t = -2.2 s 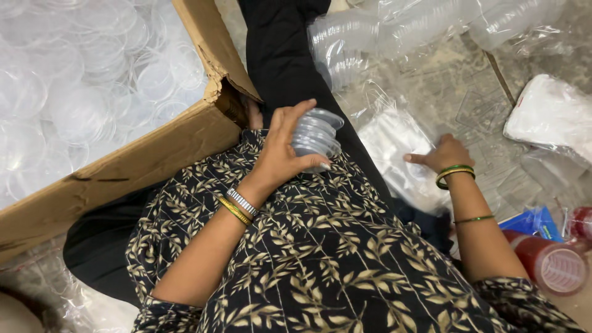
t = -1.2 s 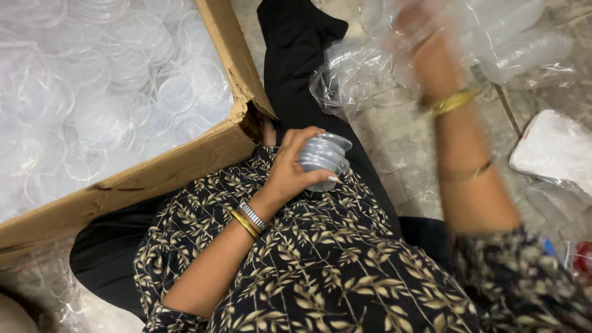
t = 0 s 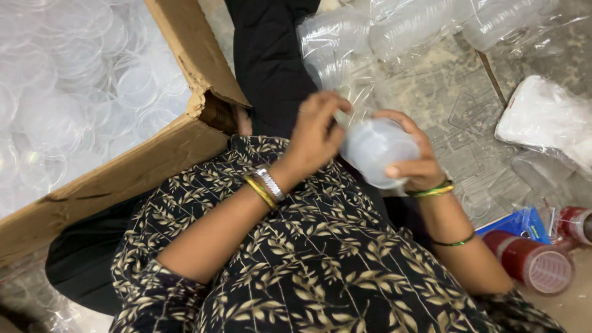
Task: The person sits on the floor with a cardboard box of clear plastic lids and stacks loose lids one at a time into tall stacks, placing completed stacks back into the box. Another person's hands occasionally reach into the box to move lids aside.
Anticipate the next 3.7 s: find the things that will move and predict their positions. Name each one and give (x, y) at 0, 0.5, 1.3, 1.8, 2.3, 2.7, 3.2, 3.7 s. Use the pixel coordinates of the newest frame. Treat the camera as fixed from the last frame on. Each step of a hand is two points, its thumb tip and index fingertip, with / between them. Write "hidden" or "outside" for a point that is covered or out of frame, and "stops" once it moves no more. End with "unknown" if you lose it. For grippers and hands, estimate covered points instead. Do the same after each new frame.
stack of clear plastic lids: (380, 152) (412, 149) (444, 124) (394, 85) (376, 59) (358, 64) (371, 59) (357, 50)
clear plastic bag of stacked lids: (347, 60) (351, 65) (355, 54) (360, 52) (364, 49) (362, 50) (370, 51) (368, 44)
left hand: (338, 126)/(346, 105) (369, 134)/(362, 123) (363, 115)/(376, 91) (369, 116)/(398, 85) (382, 122)/(412, 94) (391, 132)/(429, 113) (389, 132)/(423, 108) (384, 135)/(417, 108)
right hand: (394, 170)/(380, 115) (435, 158)/(411, 120) (463, 134)/(447, 86) (385, 92)/(400, 62) (354, 66)/(407, 34) (353, 91)/(386, 50) (363, 74)/(407, 51) (368, 69)/(394, 47)

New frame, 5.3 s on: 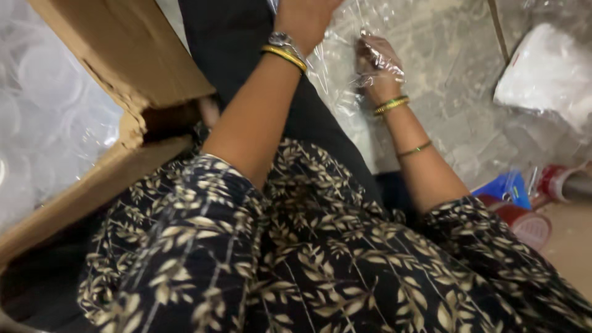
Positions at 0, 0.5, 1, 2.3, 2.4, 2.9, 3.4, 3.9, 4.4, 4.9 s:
clear plastic bag of stacked lids: (347, 37) outside stops
stack of clear plastic lids: hidden (369, 138) (366, 172) (91, 297) (61, 303) outside outside outside outside outside
right hand: (362, 56)/(359, 40) (358, 145)/(383, 129) (382, 171)/(376, 147) (16, 149)/outside (53, 132)/outside (36, 121)/outside outside outside outside outside

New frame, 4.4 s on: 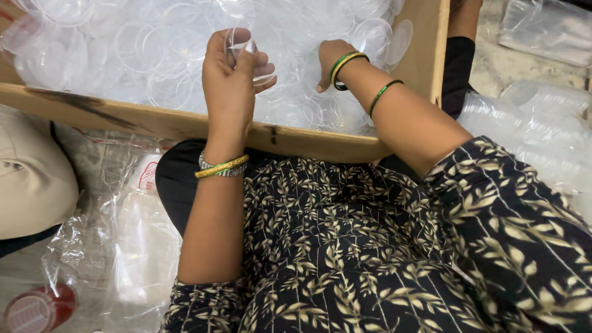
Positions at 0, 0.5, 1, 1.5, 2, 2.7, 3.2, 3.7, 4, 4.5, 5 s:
stack of clear plastic lids: (242, 48) (243, 55) (259, 59) (273, 54) (272, 56) (280, 53) (287, 50) (283, 56) (286, 63) (288, 65) (301, 68)
left hand: (249, 47)/(248, 38) (253, 51)/(252, 45) (265, 53)/(265, 49) (265, 61)/(256, 37) (266, 59)/(259, 46) (273, 55)/(265, 48) (282, 49)/(272, 43) (280, 55)/(271, 33) (283, 62)/(276, 43) (287, 63)/(280, 43) (296, 66)/(283, 47)
right hand: (319, 94)/(330, 63) (316, 100)/(326, 69) (328, 25)/(325, 27) (311, 71)/(315, 65) (330, 94)/(327, 63) (330, 26)/(329, 13) (338, 4)/(336, 8) (346, 103)/(344, 75) (347, 103)/(340, 73) (345, 114)/(339, 88) (331, 40)/(320, 33)

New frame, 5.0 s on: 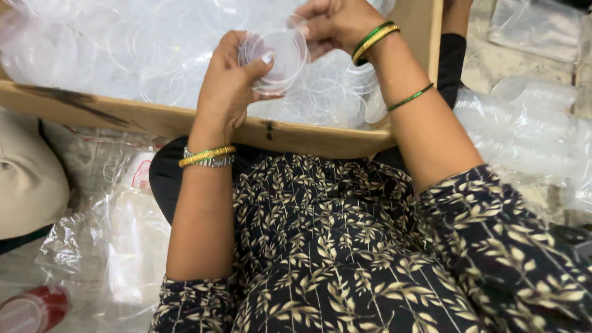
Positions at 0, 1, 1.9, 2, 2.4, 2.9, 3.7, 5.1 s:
stack of clear plastic lids: (274, 60) (261, 53) (267, 52) (269, 52) (269, 47) (268, 50) (276, 49) (268, 64)
left hand: (269, 58)/(255, 39) (261, 54)/(250, 31) (268, 45)/(257, 29) (271, 50)/(256, 27) (270, 45)/(257, 20) (272, 48)/(257, 23) (279, 45)/(264, 23) (277, 58)/(259, 45)
right hand: (306, 32)/(296, 26) (324, 102)/(314, 64) (307, 24)/(305, 22) (299, 19)/(297, 18) (325, 89)/(317, 65) (320, 80)/(308, 59) (315, 84)/(320, 79) (368, 64)/(363, 62)

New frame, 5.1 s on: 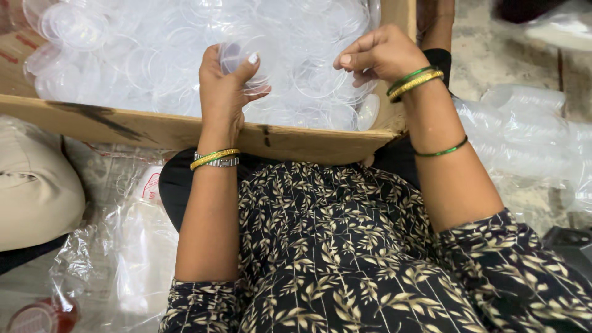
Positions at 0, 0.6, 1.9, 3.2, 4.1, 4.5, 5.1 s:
stack of clear plastic lids: (250, 63) (269, 73) (254, 43) (265, 46) (280, 53) (263, 45) (237, 34)
left hand: (257, 56)/(241, 47) (269, 68)/(263, 62) (255, 42)/(237, 31) (262, 42)/(240, 31) (269, 45)/(264, 33) (255, 29)/(251, 22) (235, 19)/(218, 12)
right hand: (344, 62)/(340, 61) (349, 62)/(350, 55) (308, 84)/(308, 67) (343, 38)/(323, 66) (322, 49)/(318, 20) (293, 36)/(282, 23) (268, 58)/(277, 50)

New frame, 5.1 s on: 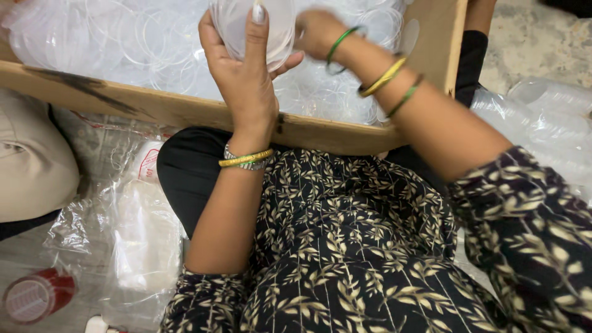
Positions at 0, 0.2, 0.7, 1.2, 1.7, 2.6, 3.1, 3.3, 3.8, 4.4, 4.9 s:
stack of clear plastic lids: (253, 30) (256, 31) (274, 38) (299, 49) (285, 31) (318, 45) (320, 51) (320, 48) (318, 55) (331, 49) (325, 51)
left hand: (253, 14)/outside (255, 15)/(234, 2) (272, 21)/(261, 15) (293, 30)/(285, 17) (284, 16)/(270, 8) (327, 34)/(306, 7) (328, 43)/(309, 15) (326, 40)/(307, 12) (327, 48)/(304, 18) (340, 42)/(318, 16) (333, 45)/(310, 18)
right hand: (282, 45)/(294, 33) (284, 56)/(293, 30) (372, 27)/(374, 20) (356, 12)/(351, 12) (328, 67)/(342, 64) (370, 1)/outside (363, 26)/(387, 15) (369, 48)/(396, 10) (367, 69)/(379, 36) (374, 69)/(379, 39) (373, 32)/(374, 19)

